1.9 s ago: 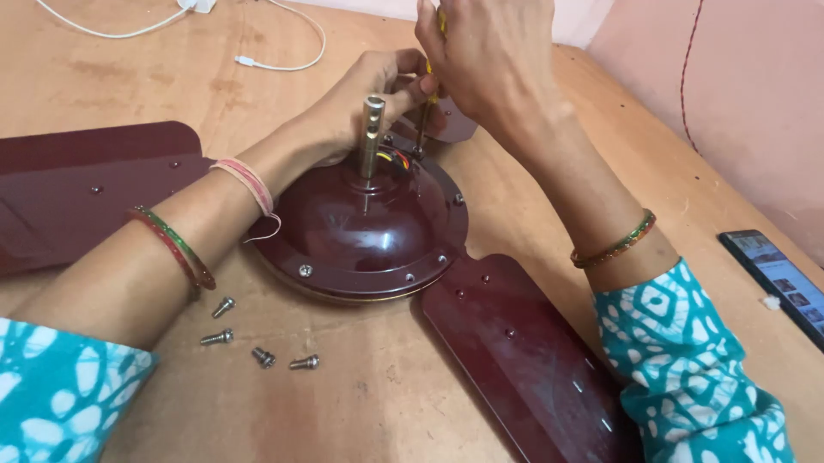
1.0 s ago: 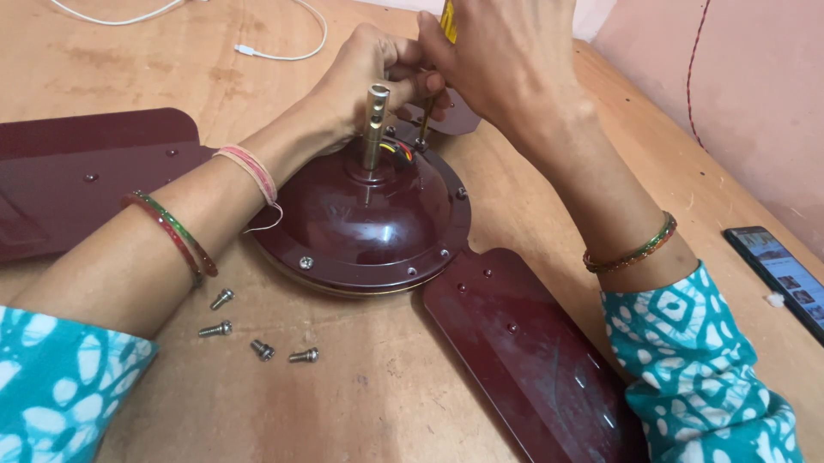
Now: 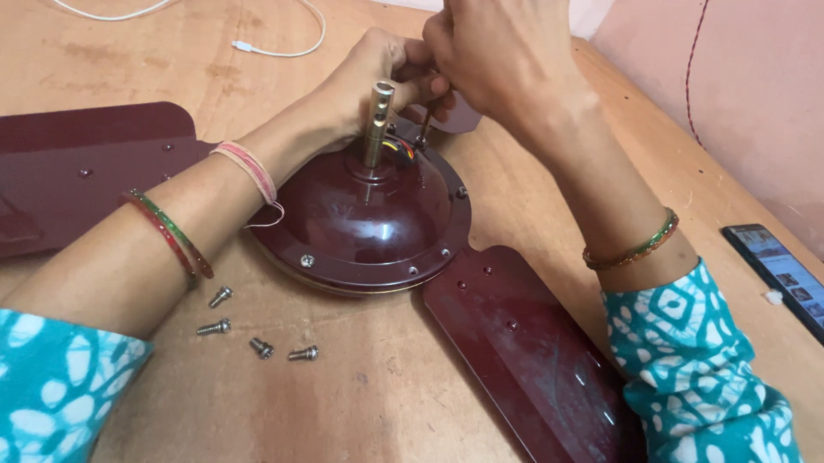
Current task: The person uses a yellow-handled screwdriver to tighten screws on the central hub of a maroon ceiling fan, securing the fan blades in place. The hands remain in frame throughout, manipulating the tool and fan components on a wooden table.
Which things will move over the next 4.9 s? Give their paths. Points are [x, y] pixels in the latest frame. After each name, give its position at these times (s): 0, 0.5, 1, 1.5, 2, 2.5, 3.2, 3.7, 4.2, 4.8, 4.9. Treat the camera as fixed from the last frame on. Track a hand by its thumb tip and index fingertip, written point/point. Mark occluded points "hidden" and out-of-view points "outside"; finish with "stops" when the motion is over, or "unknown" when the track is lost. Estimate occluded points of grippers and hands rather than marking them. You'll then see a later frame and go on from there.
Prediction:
yellow-handled screwdriver: [438, 64] [452, 69] [453, 80] [453, 82] [448, 72] [447, 64] [451, 78] [446, 77] stops
left hand: [447, 84]/[450, 88] [449, 90]/[443, 83] [451, 115]/[447, 111] [443, 101]/[450, 107] [435, 93]/[445, 107] [433, 104]/[431, 97] [434, 120]/[424, 94] [428, 108]/[438, 104] [426, 84]/[443, 85] [437, 108]/[438, 103] [438, 106]/[440, 105]
right hand: [444, 19]/[457, 27] outside/[461, 14] outside/[483, 29] outside/[494, 28] outside/[470, 13] outside outside/[486, 32] outside/[469, 26] outside/[483, 34] outside/[485, 25] outside/[486, 23]

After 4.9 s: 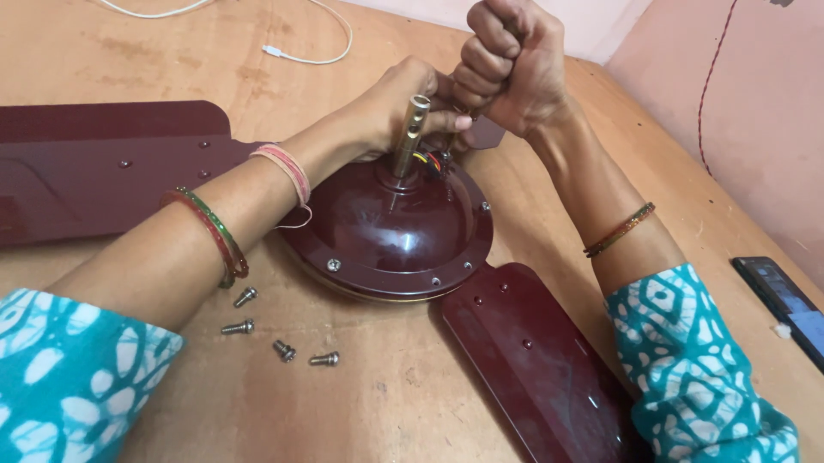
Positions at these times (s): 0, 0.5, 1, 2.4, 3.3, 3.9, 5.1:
right hand: outside/[522, 50] outside/[480, 44] [483, 31]/[522, 36] [469, 33]/[507, 37] [479, 38]/[516, 29] [469, 39]/[522, 20] [478, 42]/[518, 32]

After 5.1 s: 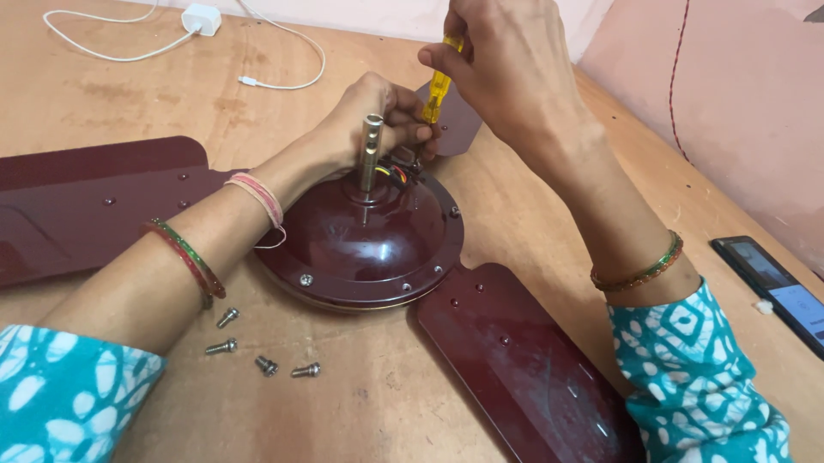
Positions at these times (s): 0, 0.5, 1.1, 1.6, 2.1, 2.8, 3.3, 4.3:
left hand: [422, 135]/[434, 127] [430, 134]/[441, 124] [443, 110]/[439, 127] [443, 114]/[440, 121] [444, 125]/[441, 116] [421, 121]/[434, 101] [423, 120]/[426, 102] [430, 107]/[431, 104]
right hand: [429, 55]/[465, 42] [432, 55]/[463, 44] [422, 52]/[456, 40] [432, 51]/[454, 37] [429, 54]/[442, 37] [444, 48]/[468, 35] [446, 44]/[456, 25] [425, 50]/[443, 29]

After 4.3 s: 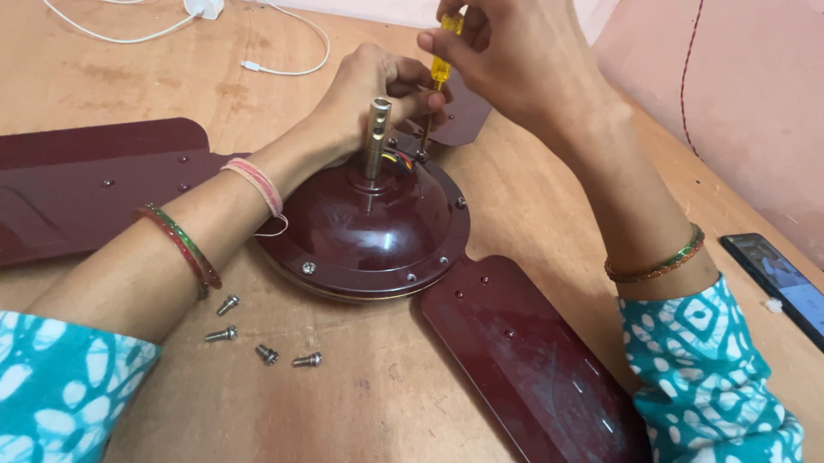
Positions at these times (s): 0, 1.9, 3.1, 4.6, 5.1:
left hand: [438, 98]/[439, 95] [442, 108]/[436, 94] [443, 102]/[432, 93] [438, 118]/[441, 100] [439, 109]/[447, 105]

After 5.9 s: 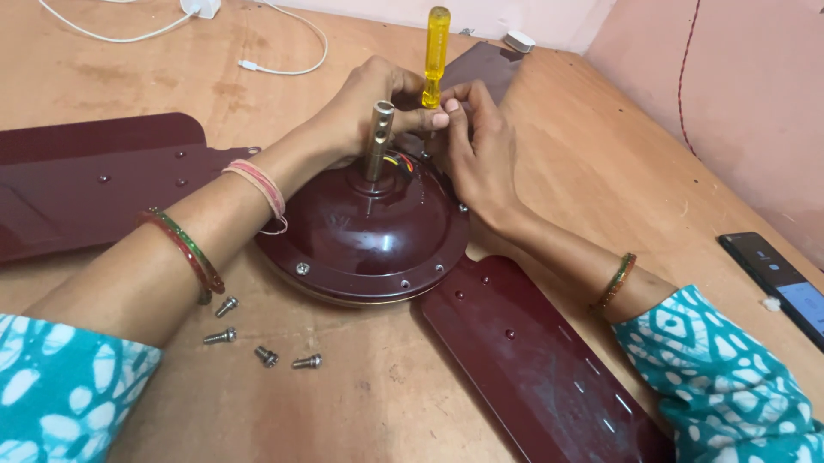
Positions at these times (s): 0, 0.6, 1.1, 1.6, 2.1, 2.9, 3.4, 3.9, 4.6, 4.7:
yellow-handled screwdriver: [433, 82] [436, 90] [439, 85] [460, 83] [460, 85] [457, 85] [454, 84] stops
left hand: [447, 121]/[441, 109] [445, 133]/[438, 114] [427, 129]/[432, 106] [433, 131]/[435, 123] [430, 128]/[429, 127] [427, 132]/[429, 123] [428, 139]/[420, 126] [426, 145]/[425, 125] [428, 139]/[438, 122] [432, 140]/[440, 124]
right hand: [455, 99]/[448, 104] [459, 94]/[457, 94] [426, 117]/[445, 104] [446, 105]/[447, 117] [446, 106]/[446, 118] [439, 108]/[446, 121] [440, 106]/[437, 115] [433, 109]/[445, 119] [443, 109]/[441, 118] [443, 109]/[438, 118]

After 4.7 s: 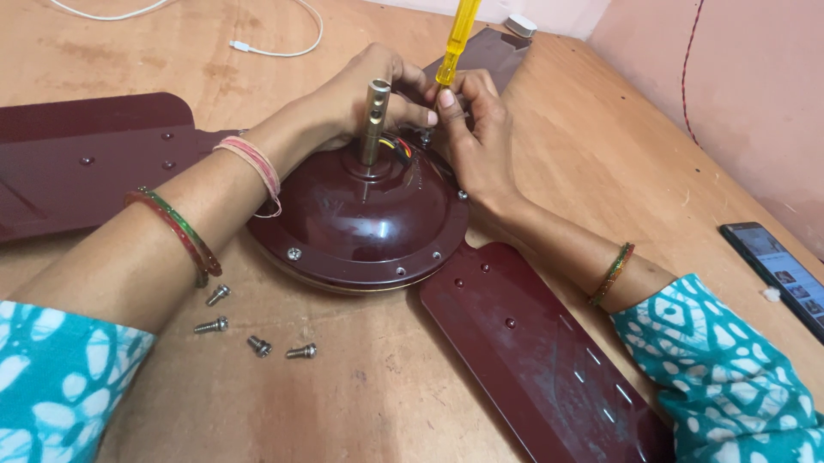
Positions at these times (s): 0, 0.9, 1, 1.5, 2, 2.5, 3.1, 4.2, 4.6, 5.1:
left hand: [430, 123]/[439, 107] [429, 125]/[427, 111] [429, 126]/[428, 111] [425, 125]/[431, 107] [425, 127]/[426, 105] [424, 130]/[425, 111] [424, 130]/[419, 113] [421, 130]/[425, 111] [426, 125]/[422, 115] [424, 130]/[416, 114]
right hand: [442, 91]/[437, 101] [438, 92]/[442, 96] [437, 93]/[442, 95] [433, 94]/[442, 91] [428, 95]/[443, 99] [436, 94]/[445, 101] [433, 94]/[439, 93] [426, 97]/[442, 99] [437, 91]/[443, 100] [428, 95]/[446, 103]

